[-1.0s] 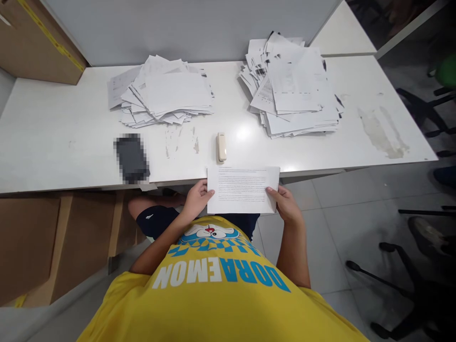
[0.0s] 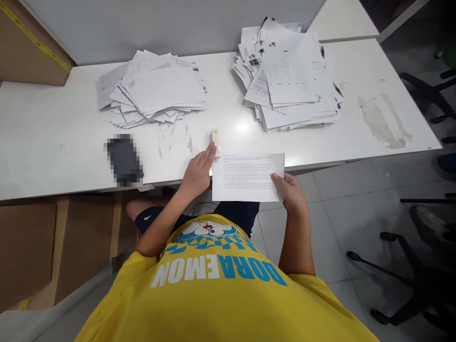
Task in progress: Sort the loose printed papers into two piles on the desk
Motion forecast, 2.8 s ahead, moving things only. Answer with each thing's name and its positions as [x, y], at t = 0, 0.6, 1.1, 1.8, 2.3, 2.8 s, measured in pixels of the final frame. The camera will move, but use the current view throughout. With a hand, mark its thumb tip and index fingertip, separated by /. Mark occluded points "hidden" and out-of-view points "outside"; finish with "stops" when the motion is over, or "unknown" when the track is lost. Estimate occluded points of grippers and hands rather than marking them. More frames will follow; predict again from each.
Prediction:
text-printed paper sheets: [248, 178] [253, 174] [331, 75] [267, 52] stops
blank white paper set: [170, 89] [170, 89] [170, 89] [162, 95] [170, 86] [169, 84]
left hand: [208, 167]/[218, 149] [207, 167]/[224, 155] [205, 168]/[217, 148] [149, 120]/[149, 108] [158, 113]/[157, 113] [173, 114]/[161, 91]
right hand: [271, 173]/[267, 176] [278, 169]/[278, 178] [347, 83]/[332, 75] [308, 171]/[313, 169] [265, 151]/[261, 143] [267, 146]/[262, 139]

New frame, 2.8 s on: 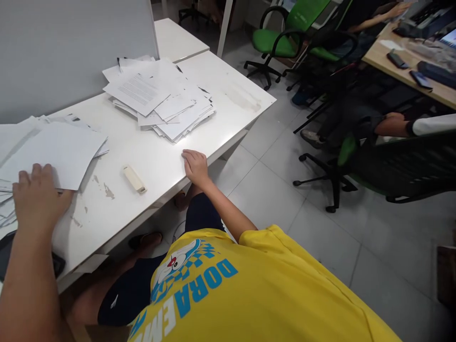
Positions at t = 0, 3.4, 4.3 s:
blank white paper set: [57, 155] [145, 222] [187, 197]
right hand: [185, 160]/[179, 156] [176, 196]/[178, 198] [201, 183]/[200, 178]

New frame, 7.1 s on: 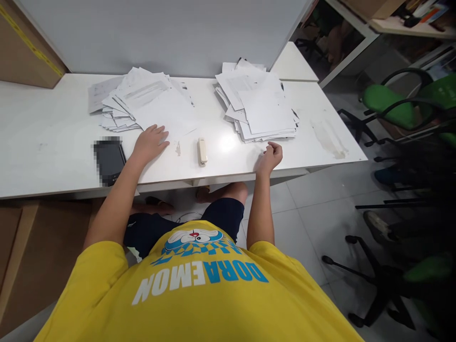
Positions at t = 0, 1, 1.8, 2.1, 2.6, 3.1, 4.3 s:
blank white sheet: [168, 116] [167, 118] [168, 111] [167, 109] [169, 142] [171, 179] [157, 177]
left hand: [170, 140]/[168, 133] [162, 149]/[167, 139] [156, 132]/[156, 127] [154, 127]/[152, 124] unknown
right hand: [269, 148]/[267, 142] [268, 147]/[264, 143] [268, 138]/[263, 136] [268, 138]/[263, 136] [272, 138]/[267, 136] [202, 179]/[193, 192] [151, 207]/[157, 218]

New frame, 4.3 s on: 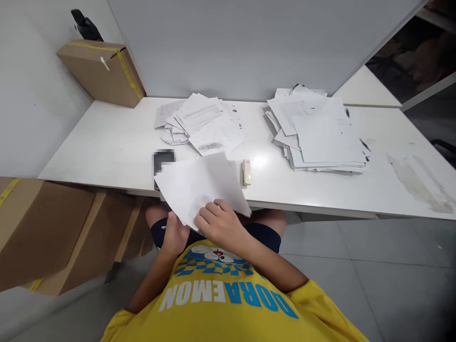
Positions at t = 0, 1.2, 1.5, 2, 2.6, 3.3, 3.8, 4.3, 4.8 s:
worksheets with printed tables: hidden [219, 193] [216, 195] [198, 203] [202, 203] [203, 204] [209, 204] [231, 219] [272, 215]
blank white sheet: [203, 188] [206, 203] [208, 203] [210, 196] [224, 162] [238, 151] [245, 154] stops
left hand: [176, 208]/[190, 195] [180, 208]/[196, 200] [181, 211]/[200, 202] [182, 209]/[199, 201] [172, 208]/[189, 200] [185, 214]/[187, 212] [190, 207]/[191, 202] [203, 213]/[203, 202] [235, 213]/[233, 185]
right hand: [199, 216]/[202, 228] [205, 206]/[219, 220] [207, 212]/[220, 221] [213, 201]/[229, 213] [227, 163]/[228, 177] [204, 154]/[209, 157] [244, 215]/[239, 216] [252, 212]/[250, 208] [290, 210]/[288, 206]

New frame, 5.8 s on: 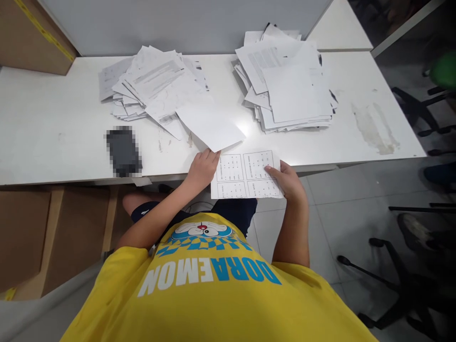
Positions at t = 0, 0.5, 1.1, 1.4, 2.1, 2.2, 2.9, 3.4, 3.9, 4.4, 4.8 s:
worksheets with printed tables: [247, 176] [299, 135] [271, 75] stops
blank white sheet: [210, 126] [210, 126] [210, 126] [210, 126] [209, 135] [209, 136] [194, 94] [221, 98] [217, 135] [188, 184] [178, 188]
white sheet with dark smudge: [168, 113] [168, 113] [168, 113] [168, 113] [172, 110] [172, 111] [178, 115] [172, 114] [167, 137] [148, 179] [146, 186]
left hand: [209, 163]/[219, 153] [207, 166]/[220, 150] [202, 156]/[196, 129] [200, 152]/[191, 128] [184, 139]/[163, 119] [187, 139]/[167, 119] [191, 138]/[171, 120] [188, 133]/[176, 123] [165, 160]/[166, 150] [153, 204]/[152, 195] [158, 200]/[150, 193]
right hand: [264, 167]/[264, 164] [326, 137]/[333, 124] [263, 96]/[268, 92] [211, 112]/[215, 99] [197, 135]/[203, 119] [200, 133]/[202, 125] [215, 89]/[209, 93] [254, 98]/[250, 112] [245, 132]/[247, 132] [206, 177]/[208, 172] [195, 184]/[201, 173]

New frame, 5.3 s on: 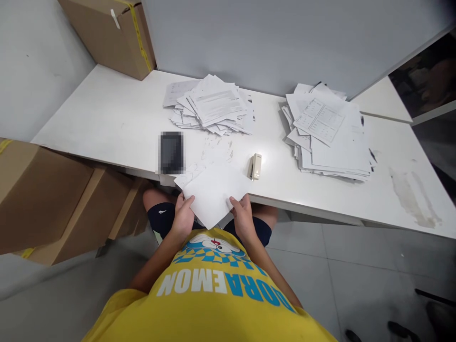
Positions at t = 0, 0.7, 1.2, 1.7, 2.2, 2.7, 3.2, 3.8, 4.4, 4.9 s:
blank white sheet: [213, 194] [214, 216] [248, 210] [276, 204] [279, 204] [279, 206] [282, 205] [351, 191] [342, 141] [341, 145]
left hand: [194, 194]/[190, 188] [187, 200]/[189, 201] [221, 195]/[213, 180] [240, 192]/[241, 177] [242, 179]/[260, 172] [240, 180]/[259, 174] [242, 178]/[258, 174] [244, 179]/[258, 175] [247, 175]/[254, 169] [225, 132]/[224, 118]
right hand: [231, 196]/[236, 185] [261, 197]/[240, 196] [275, 214]/[268, 212] [301, 209]/[293, 210] [304, 211]/[297, 211] [305, 212]/[297, 212] [309, 214]/[306, 221] [368, 219]/[365, 215] [346, 158]/[344, 164] [323, 174]/[321, 173]

